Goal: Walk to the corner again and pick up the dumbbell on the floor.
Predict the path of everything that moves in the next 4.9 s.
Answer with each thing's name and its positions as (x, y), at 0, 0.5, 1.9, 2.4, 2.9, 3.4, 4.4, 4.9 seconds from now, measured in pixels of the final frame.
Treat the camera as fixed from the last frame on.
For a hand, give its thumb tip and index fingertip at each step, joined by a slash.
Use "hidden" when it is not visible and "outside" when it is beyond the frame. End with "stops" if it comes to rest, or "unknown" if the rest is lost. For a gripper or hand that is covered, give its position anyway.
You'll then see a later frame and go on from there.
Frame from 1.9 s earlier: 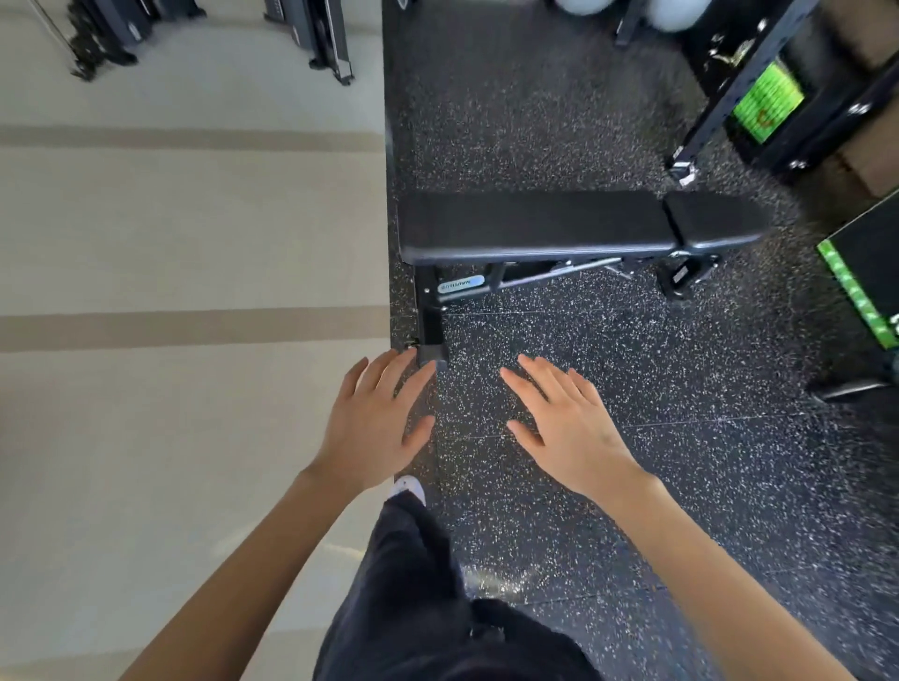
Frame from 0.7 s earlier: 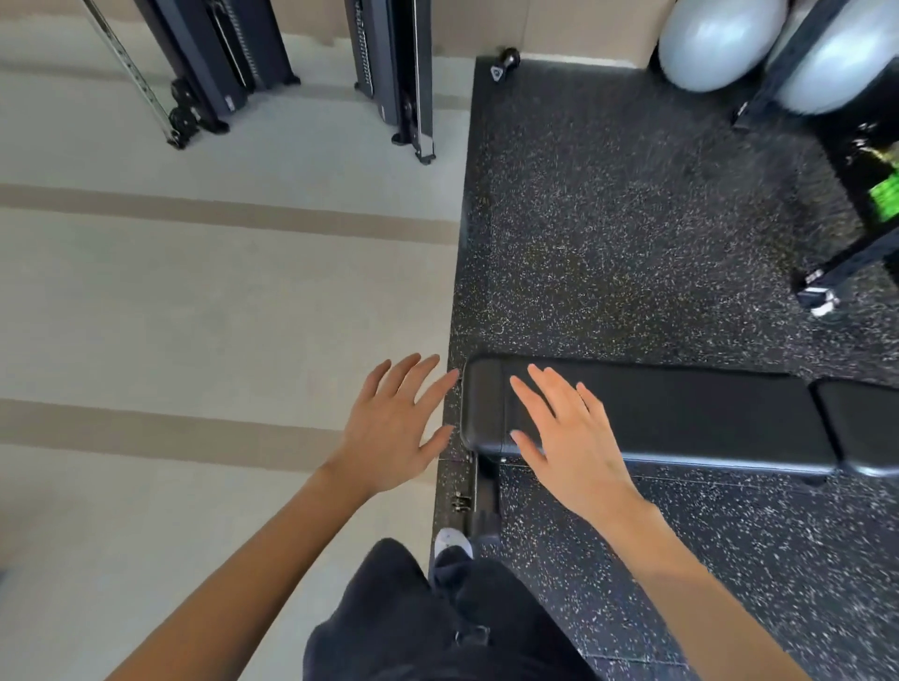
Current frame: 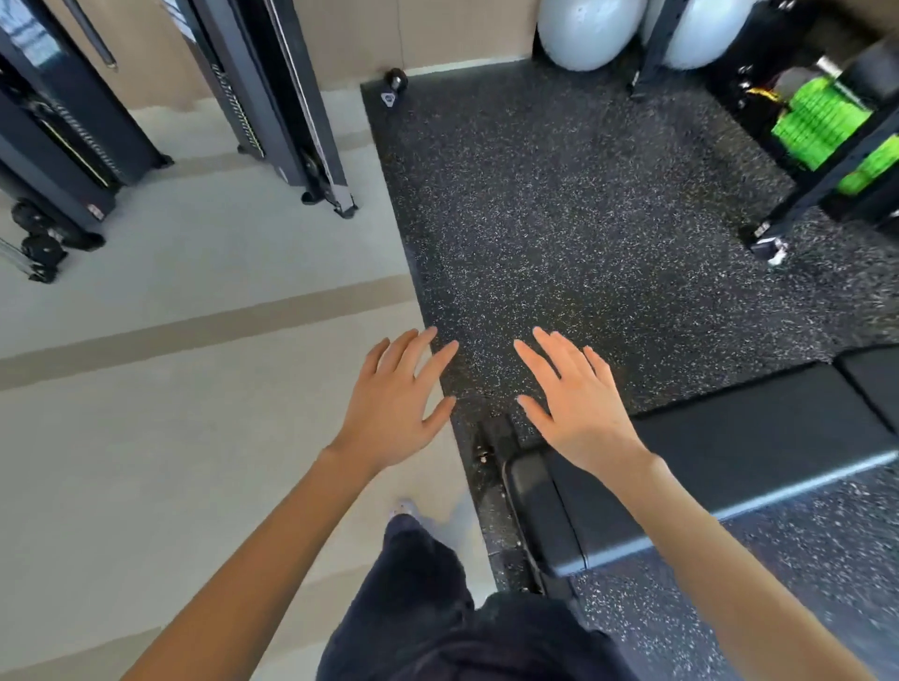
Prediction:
left hand: (450, 395)/(444, 354) (407, 278)/(415, 252) outside outside outside outside outside outside
right hand: (524, 392)/(524, 344) (487, 292)/(493, 246) outside outside outside outside outside outside

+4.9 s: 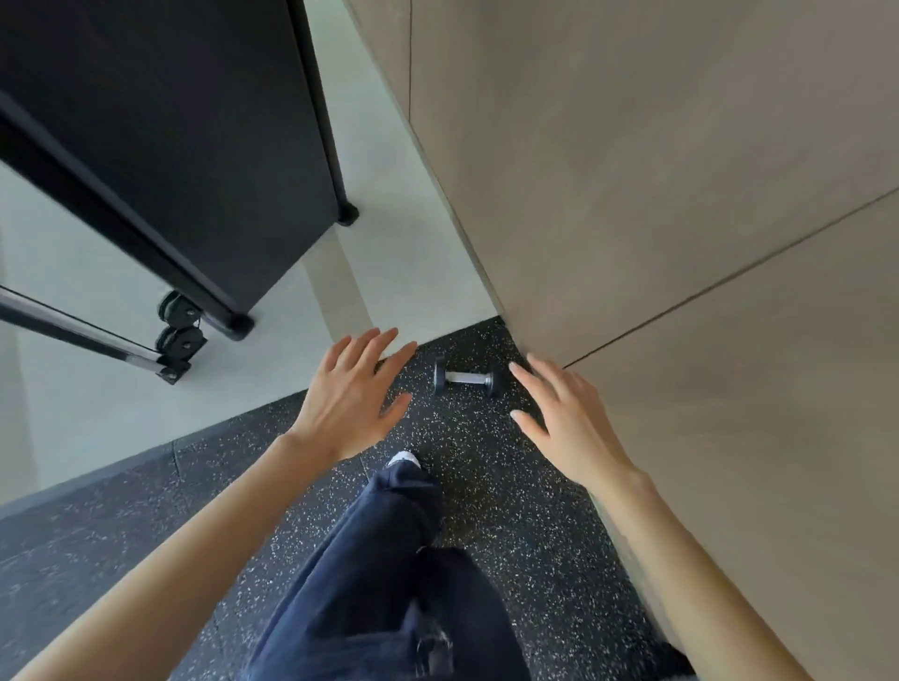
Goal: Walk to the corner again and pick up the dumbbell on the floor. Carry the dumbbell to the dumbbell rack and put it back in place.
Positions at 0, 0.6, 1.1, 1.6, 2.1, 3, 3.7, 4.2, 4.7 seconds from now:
small black 2 kg dumbbell: (468, 379) (468, 379) (468, 379) (469, 378) (475, 378) (270, 546) outside outside outside
left hand: (410, 393)/(404, 349) (456, 360)/(449, 337) (432, 386)/(425, 371) (423, 392)/(415, 377) (402, 408)/(387, 399) outside outside outside outside
right hand: (515, 412)/(516, 364) (512, 355)/(505, 327) (462, 379)/(461, 361) (449, 382)/(450, 372) (446, 388)/(447, 376) (246, 669)/(223, 617) outside outside outside

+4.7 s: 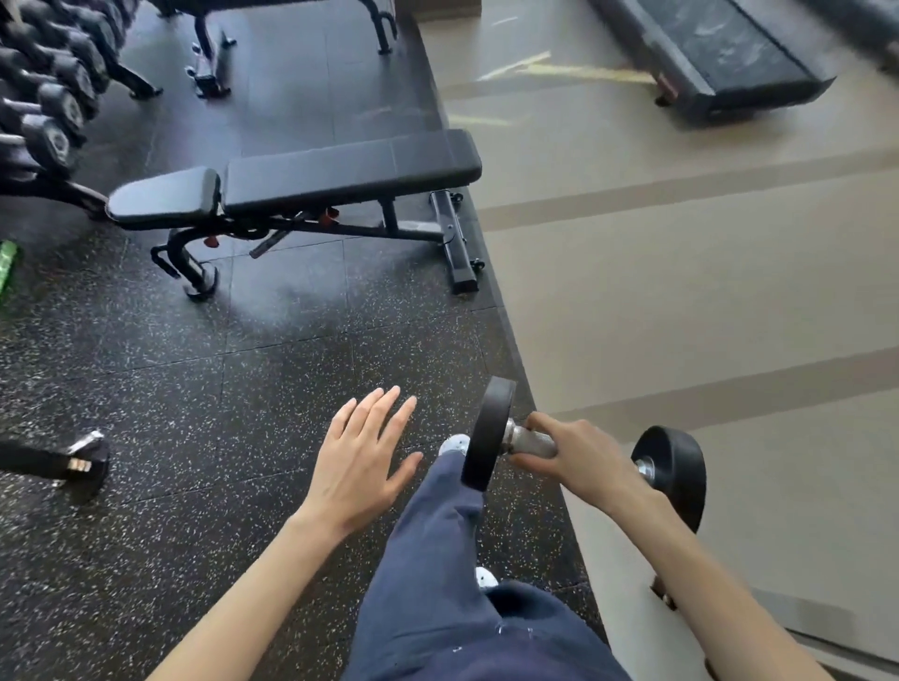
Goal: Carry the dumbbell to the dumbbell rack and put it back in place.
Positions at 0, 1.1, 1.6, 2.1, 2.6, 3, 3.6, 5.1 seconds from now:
small black 2 kg dumbbell: (580, 456) (610, 126) (635, 58) outside outside outside outside outside
left hand: (415, 452)/(402, 406) (504, 127)/(489, 121) (541, 69)/(526, 64) (516, 4)/(503, 4) outside outside outside outside
right hand: (507, 453)/(523, 429) (564, 131)/(572, 129) (594, 69)/(600, 67) outside outside outside outside outside

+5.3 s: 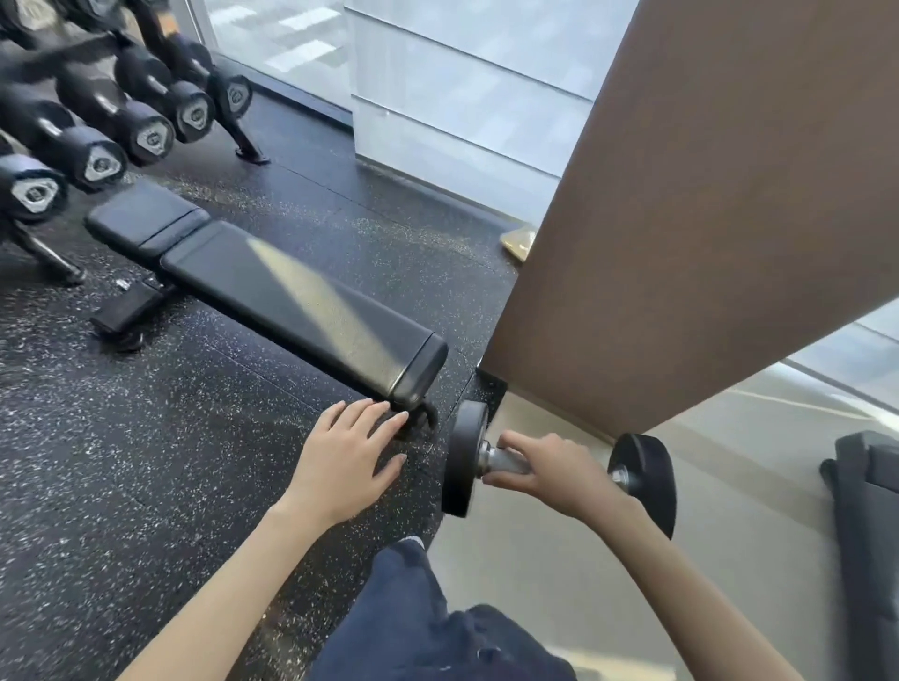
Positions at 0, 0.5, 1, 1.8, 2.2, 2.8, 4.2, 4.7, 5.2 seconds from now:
small black 2 kg dumbbell: (555, 470) (533, 303) (506, 187) (447, 111) (390, 40) outside outside outside outside
left hand: (398, 455)/(392, 425) (419, 334)/(408, 320) (435, 234)/(416, 234) (377, 135)/(362, 138) (322, 58)/(311, 63) outside/(256, 2) outside outside outside
right hand: (481, 476)/(506, 452) (481, 317)/(489, 306) (475, 212)/(469, 203) (413, 119)/(415, 126) (359, 53)/(362, 58) outside outside outside outside

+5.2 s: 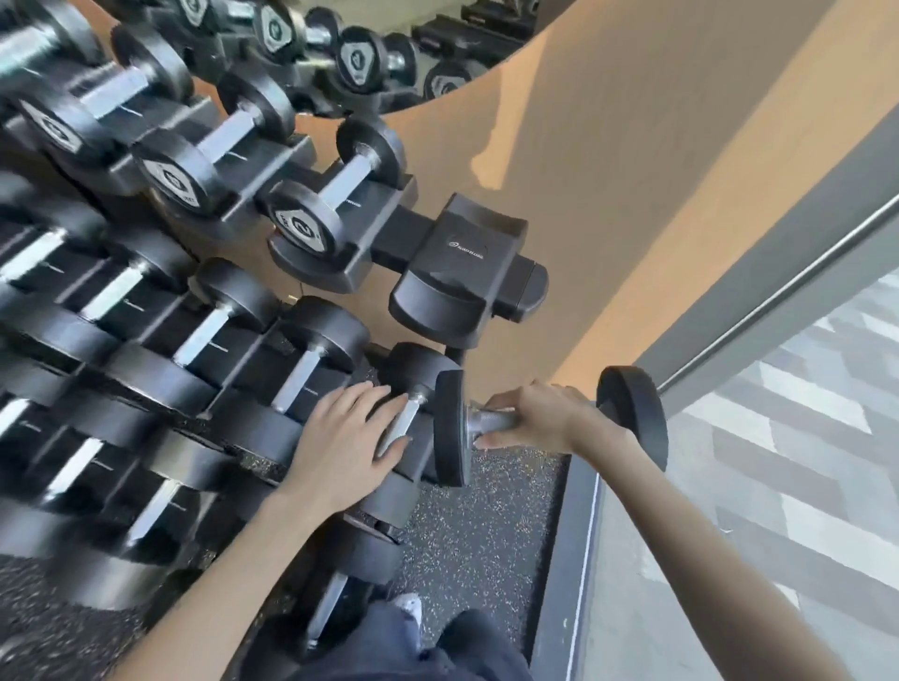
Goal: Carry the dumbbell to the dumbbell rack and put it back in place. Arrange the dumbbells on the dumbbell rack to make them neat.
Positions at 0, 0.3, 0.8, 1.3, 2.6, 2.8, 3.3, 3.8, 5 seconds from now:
small black 2 kg dumbbell: (545, 421) (535, 322) (485, 235) (474, 229) (470, 230) stops
left hand: (399, 436)/(391, 408) (410, 373)/(391, 357) (424, 312)/(399, 306) (437, 328)/(415, 317) (332, 536)/(332, 483) (314, 529)/(320, 469) (343, 361)/(358, 320) (423, 269)/(435, 238) (359, 278)/(377, 243)
right hand: (471, 442)/(480, 420) (482, 356)/(471, 338) (469, 270)/(462, 269) (455, 262)/(450, 255) (505, 551)/(519, 481) (503, 549)/(517, 476) (457, 378)/(476, 325) (464, 291)/(478, 268) (447, 309)/(479, 266)

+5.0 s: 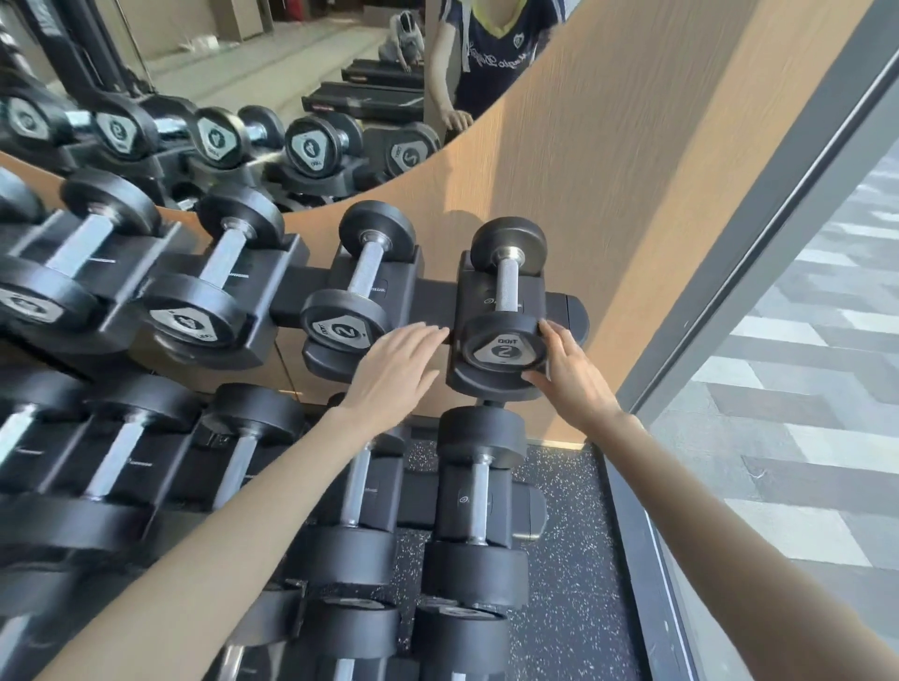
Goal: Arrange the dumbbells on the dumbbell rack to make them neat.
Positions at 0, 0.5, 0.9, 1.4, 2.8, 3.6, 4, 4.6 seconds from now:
left hand: (434, 369)/(441, 328) (307, 343)/(298, 297) (322, 328)/(316, 302) (327, 341)/(325, 309) (168, 465)/(186, 420) outside (15, 422)/(51, 378) (181, 303)/(190, 275)
right hand: (527, 371)/(543, 320) (397, 351)/(396, 307) (341, 316)/(357, 307) (338, 317)/(342, 289) (297, 463)/(333, 415) (174, 583)/(183, 512) (156, 421)/(171, 371) (213, 332)/(236, 306)

